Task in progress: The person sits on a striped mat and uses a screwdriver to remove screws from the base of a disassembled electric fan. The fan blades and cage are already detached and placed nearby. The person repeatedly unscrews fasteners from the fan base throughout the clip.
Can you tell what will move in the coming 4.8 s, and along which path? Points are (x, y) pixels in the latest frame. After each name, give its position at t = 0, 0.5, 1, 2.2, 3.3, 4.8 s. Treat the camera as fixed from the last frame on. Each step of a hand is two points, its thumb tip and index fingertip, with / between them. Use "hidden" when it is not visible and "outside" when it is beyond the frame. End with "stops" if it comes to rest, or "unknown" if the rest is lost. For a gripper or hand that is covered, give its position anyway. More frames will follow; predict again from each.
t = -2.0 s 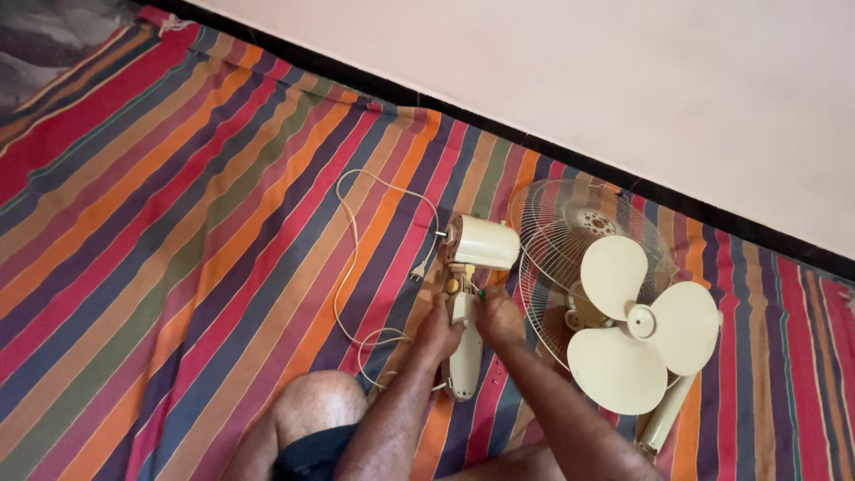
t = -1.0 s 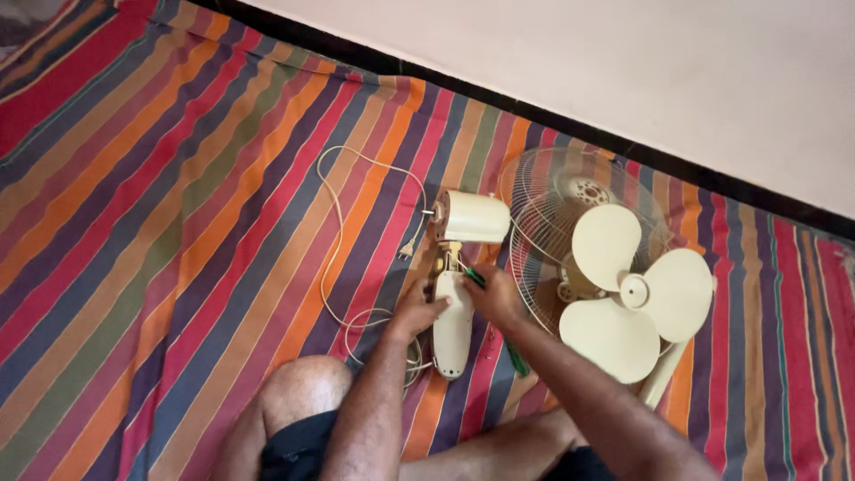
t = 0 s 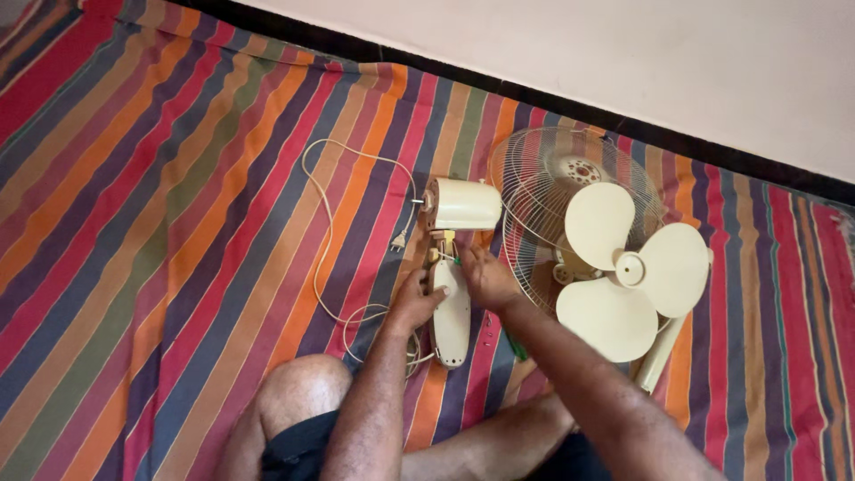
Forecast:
small green-handled screwdriver: (456, 261) (454, 258) (467, 255) (492, 261) (487, 246) (478, 243)
left hand: (448, 291)/(432, 274) (443, 290)/(434, 277) (449, 287)/(439, 274) (451, 278)/(457, 249) (453, 262)/(458, 254) (457, 261)/(459, 252)
right hand: (467, 272)/(462, 242) (457, 265)/(455, 249) (460, 257)/(468, 255) (497, 276)/(492, 267) (479, 248)/(479, 242) (469, 247)/(480, 213)

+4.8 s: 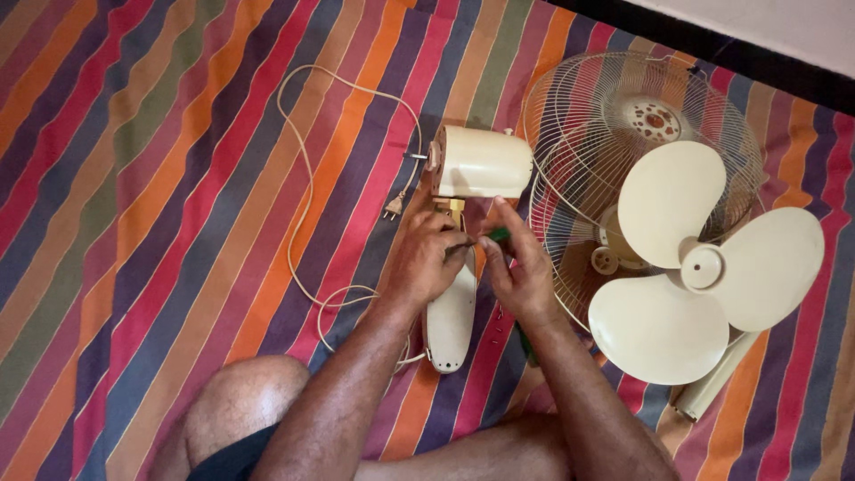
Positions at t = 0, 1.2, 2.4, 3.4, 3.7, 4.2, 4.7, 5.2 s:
small green-handled screwdriver: (493, 237) (480, 250) (470, 239) (495, 240) (498, 246) (485, 243) (488, 245) (497, 246)
left hand: (466, 251)/(470, 241) (465, 242)/(478, 231) (473, 238)/(483, 209) (484, 245)/(496, 206) (474, 259)/(481, 247) (483, 247)/(487, 216) (483, 246)/(493, 229) (474, 254)/(482, 238)
right hand: (481, 240)/(501, 196) (474, 253)/(473, 219) (478, 246)/(458, 221) (492, 254)/(486, 224) (502, 247)/(504, 225) (495, 247)/(483, 223) (494, 246)/(493, 224) (499, 249)/(506, 220)

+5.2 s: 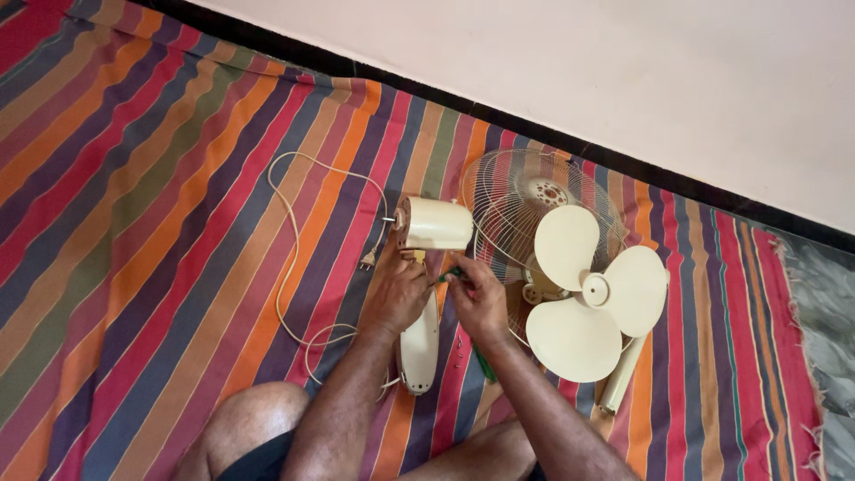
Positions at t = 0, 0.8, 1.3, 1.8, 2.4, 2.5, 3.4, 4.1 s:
small green-handled screwdriver: (448, 275) (476, 287) (445, 298) (445, 301) (448, 310) (447, 310) (441, 299) (452, 291)
left hand: (430, 285)/(435, 271) (433, 286)/(435, 282) (432, 290)/(426, 287) (432, 288)/(429, 279) (435, 290)/(427, 285) (434, 290)/(426, 285) (412, 300)/(423, 287) (408, 296)/(419, 279)
right hand: (450, 277)/(453, 255) (488, 276)/(490, 263) (436, 297)/(434, 290) (430, 298)/(430, 291) (431, 308)/(431, 294) (430, 307)/(432, 295) (423, 294)/(424, 290) (441, 286)/(436, 280)

